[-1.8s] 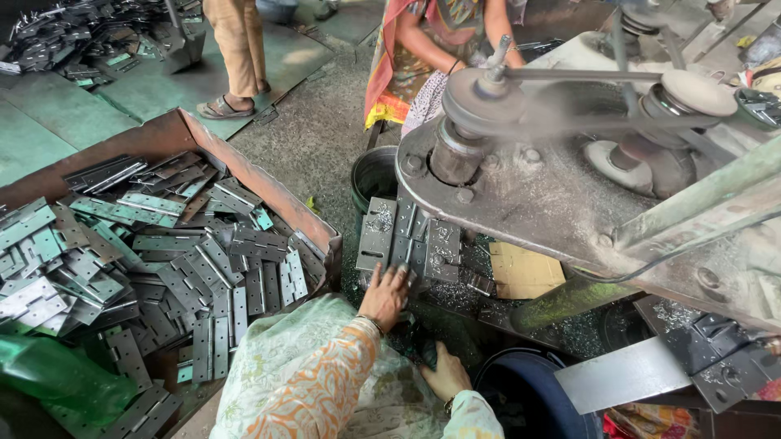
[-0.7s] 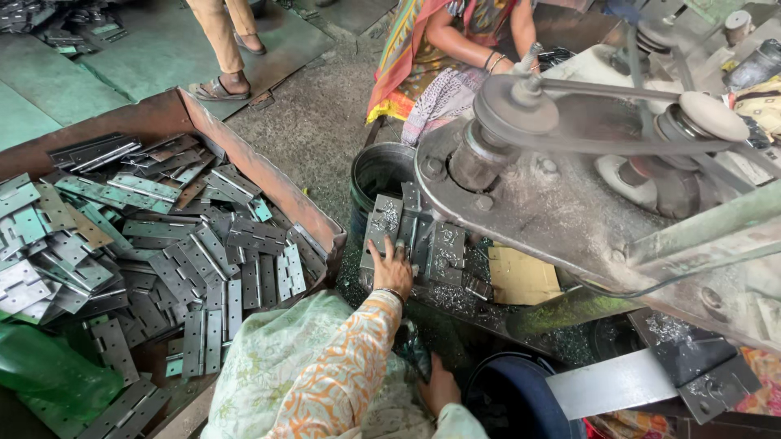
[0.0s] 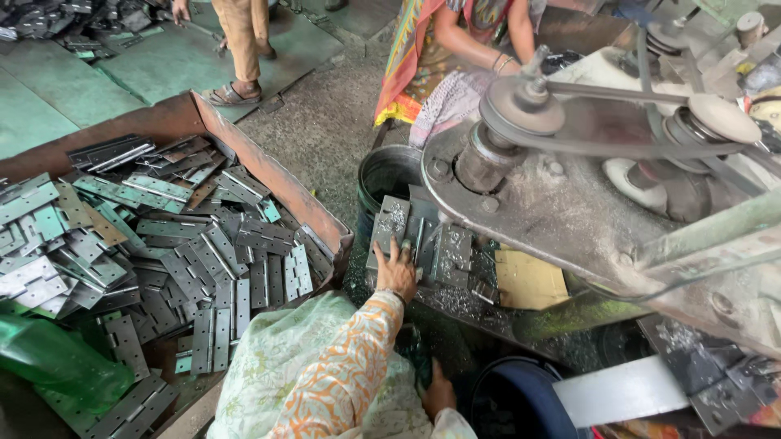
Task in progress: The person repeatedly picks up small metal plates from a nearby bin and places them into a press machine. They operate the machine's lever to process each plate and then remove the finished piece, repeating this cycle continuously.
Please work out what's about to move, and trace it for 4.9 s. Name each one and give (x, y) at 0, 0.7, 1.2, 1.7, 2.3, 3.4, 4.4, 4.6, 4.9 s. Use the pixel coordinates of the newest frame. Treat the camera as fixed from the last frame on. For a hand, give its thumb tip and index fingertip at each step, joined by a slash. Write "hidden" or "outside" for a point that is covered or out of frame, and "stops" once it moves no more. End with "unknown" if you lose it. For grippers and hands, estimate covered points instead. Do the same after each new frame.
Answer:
steel hinge plate: (421, 237) (426, 231) (425, 217) (428, 223) (420, 269) (419, 275) (423, 256) (424, 255) (425, 249)
left hand: (416, 273)/(412, 258) (418, 257)/(415, 249) (419, 241)/(416, 232) (416, 246)/(417, 235) (398, 302)/(400, 287) (392, 275)/(396, 252) (412, 289)/(409, 280) stops
right hand: (418, 379)/(438, 350) (415, 381)/(433, 355) (428, 375)/(445, 349) (419, 380)/(438, 354) (426, 375)/(441, 353) (433, 305)/(434, 289) (428, 382)/(444, 353) (430, 378)/(444, 353) (421, 384)/(438, 359)

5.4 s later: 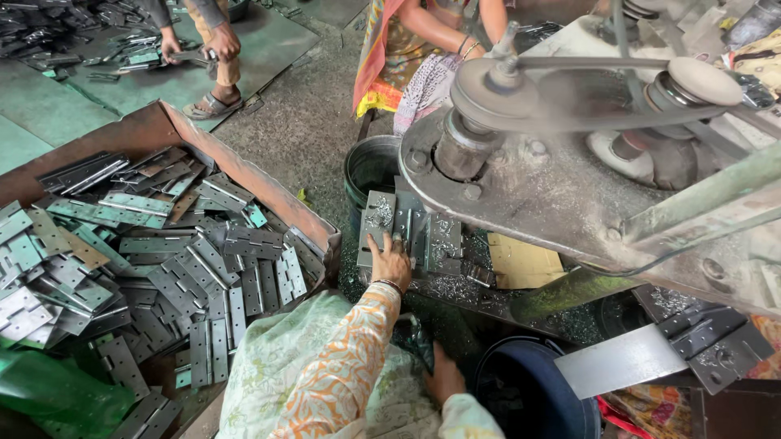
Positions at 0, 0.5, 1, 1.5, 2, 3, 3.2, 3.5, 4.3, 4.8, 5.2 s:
machine lever with dark green grip: (420, 345) (429, 332) (426, 347) (418, 342) (433, 332) (428, 332) (429, 337) (429, 336) (424, 345) (427, 333) (429, 340)
steel hinge plate: (409, 229) (416, 217) (418, 221) (414, 208) (412, 209) (412, 209) (412, 209) (412, 209) (417, 199) (415, 187) (417, 185)
steel hinge plate: (209, 351) (209, 351) (209, 351) (209, 351) (209, 351) (275, 267) (369, 268) (410, 255) (416, 239) (413, 224) (418, 224)
left hand: (405, 263)/(400, 252) (414, 249)/(410, 240) (410, 242)/(409, 228) (408, 240)/(407, 229) (294, 285)/(282, 268) (283, 276)/(262, 256) (358, 253)/(344, 233) (405, 270)/(398, 247) (410, 269)/(408, 257) (414, 261)/(408, 251) (413, 257)/(412, 242)
right hand: (424, 365)/(437, 338) (431, 359)/(445, 331) (428, 364)/(444, 332) (418, 365)/(434, 334) (436, 350)/(448, 321) (428, 347)/(442, 317) (427, 353)/(441, 325) (428, 354)/(442, 325) (423, 362)/(437, 332) (430, 357)/(443, 327) (433, 359)/(447, 329)

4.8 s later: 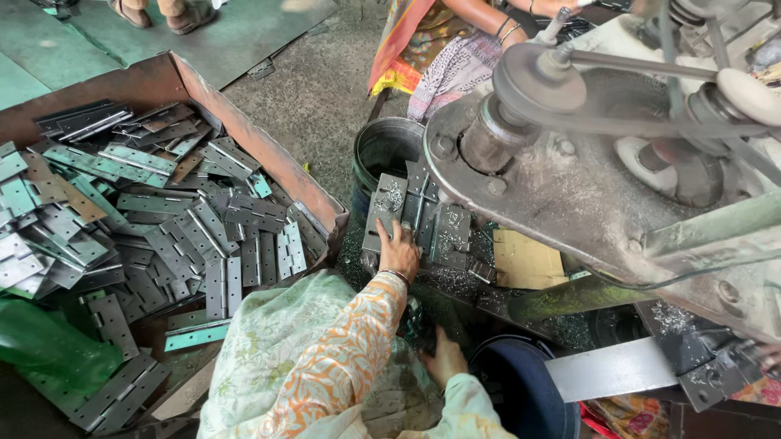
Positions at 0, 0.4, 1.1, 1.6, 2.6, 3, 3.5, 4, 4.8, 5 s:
machine lever with dark green grip: (421, 329) (422, 337) (418, 331) (415, 336) (421, 342) (416, 335) (416, 335) (415, 349) (421, 340) (421, 338)
steel hinge plate: (419, 217) (424, 218) (423, 201) (423, 198) (416, 266) (445, 267) (419, 243) (420, 242) (421, 222) (421, 214)
left hand: (415, 255)/(409, 244) (414, 251)/(415, 235) (411, 229)/(411, 215) (413, 219)/(411, 210) (399, 277)/(404, 259) (405, 261)/(407, 243) (414, 285)/(408, 258) (404, 279)/(404, 257) (411, 250)/(411, 231) (411, 241)/(413, 224)
right hand: (421, 354)/(436, 324) (423, 356)/(440, 327) (417, 351)/(434, 324) (411, 354)/(430, 323) (426, 329)/(441, 310) (464, 285)/(469, 280) (424, 307)/(432, 281) (413, 370)/(430, 345) (422, 357)/(440, 330) (421, 361)/(438, 332)

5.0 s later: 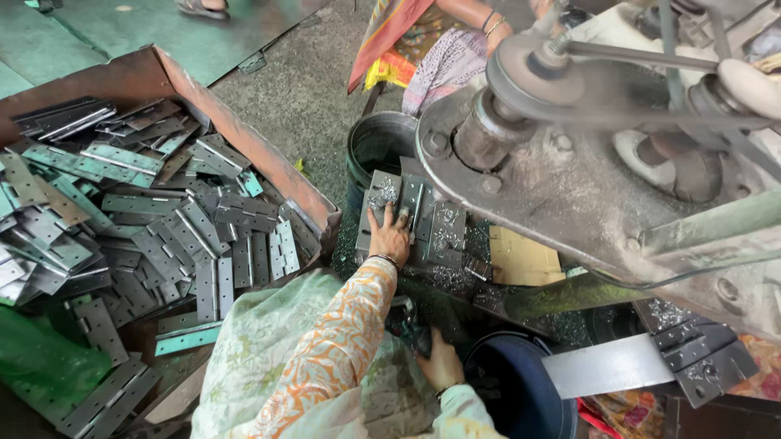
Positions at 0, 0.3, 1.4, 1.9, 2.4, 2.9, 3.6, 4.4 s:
machine lever with dark green grip: (417, 334) (414, 328) (412, 330) (427, 327) (426, 320) (422, 327) (415, 328) (419, 321)
steel hinge plate: (417, 210) (417, 203) (421, 188) (412, 195) (412, 195) (412, 195) (413, 194) (416, 178)
steel hinge plate: (215, 288) (215, 288) (215, 288) (215, 288) (226, 281) (195, 291) (406, 244) (414, 226)
left hand: (407, 237)/(409, 220) (407, 234)/(408, 221) (413, 224)/(409, 211) (325, 254)/(323, 229) (221, 301)/(202, 285) (210, 295)/(185, 288) (402, 265)/(392, 245) (403, 253)/(401, 244)
right hand: (417, 356)/(434, 327) (415, 352)/(431, 324) (411, 351)/(429, 322) (423, 342)/(436, 317) (426, 340)/(439, 316) (420, 345)/(433, 320) (414, 347)/(431, 320) (419, 343)/(437, 316)

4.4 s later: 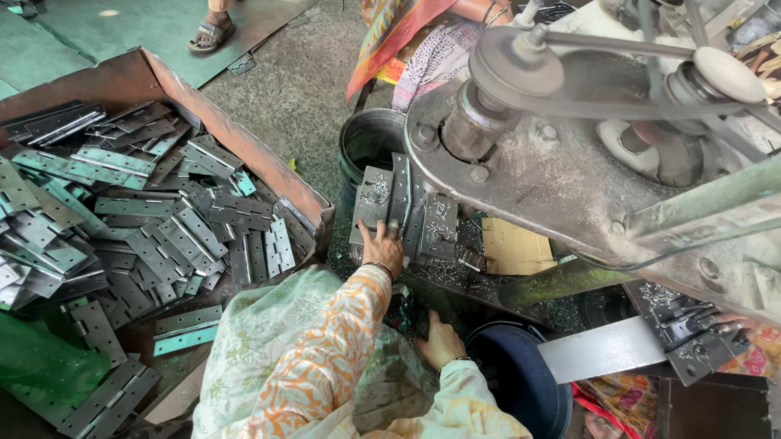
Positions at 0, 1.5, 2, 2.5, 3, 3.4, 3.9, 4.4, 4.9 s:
machine lever with dark green grip: (415, 317) (416, 314) (410, 320) (409, 325) (414, 313) (404, 325) (417, 320) (417, 328) (416, 333)
steel hinge plate: (408, 222) (408, 199) (408, 195) (411, 199) (406, 191) (406, 186) (405, 207) (403, 251) (416, 266)
left hand: (397, 250)/(395, 241) (404, 225)/(402, 213) (398, 231)/(400, 213) (398, 233)/(401, 211) (398, 225)/(396, 212) (399, 220)/(396, 209) (398, 249)/(394, 239) (387, 284)/(388, 268) (382, 270)/(387, 253)
right hand: (416, 340)/(433, 312) (417, 337)/(433, 308) (413, 339)/(427, 312) (405, 346)/(421, 317) (418, 335)/(431, 307) (403, 344)/(418, 314) (419, 340)/(434, 312) (413, 345)/(429, 317) (439, 283)/(443, 273)

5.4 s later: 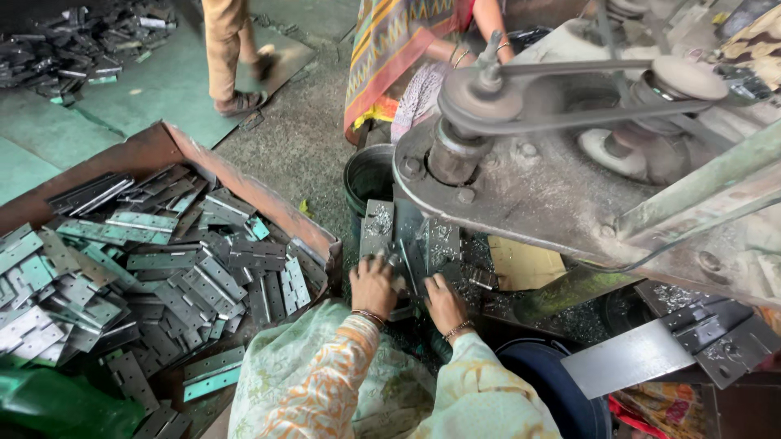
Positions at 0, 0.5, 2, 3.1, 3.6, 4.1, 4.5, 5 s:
machine lever with dark green grip: (427, 346) (432, 340) (426, 351) (429, 336) (429, 342) (433, 352) (432, 336) (439, 326)
steel hinge plate: (409, 266) (409, 251) (405, 232) (405, 215) (405, 212) (408, 212) (401, 212) (401, 212)
left hand: (400, 284)/(394, 256) (406, 279)/(403, 267) (409, 266)/(404, 254) (408, 245)/(405, 236) (410, 246)/(407, 235) (409, 245)/(406, 232) (384, 260)/(379, 245) (250, 349)/(252, 324)
right hand: (428, 297)/(426, 282) (436, 364)/(450, 328) (427, 366)/(441, 336) (436, 364)/(447, 335) (435, 358)/(446, 330) (429, 366)/(442, 342) (434, 353)/(443, 327) (444, 347)/(454, 321)

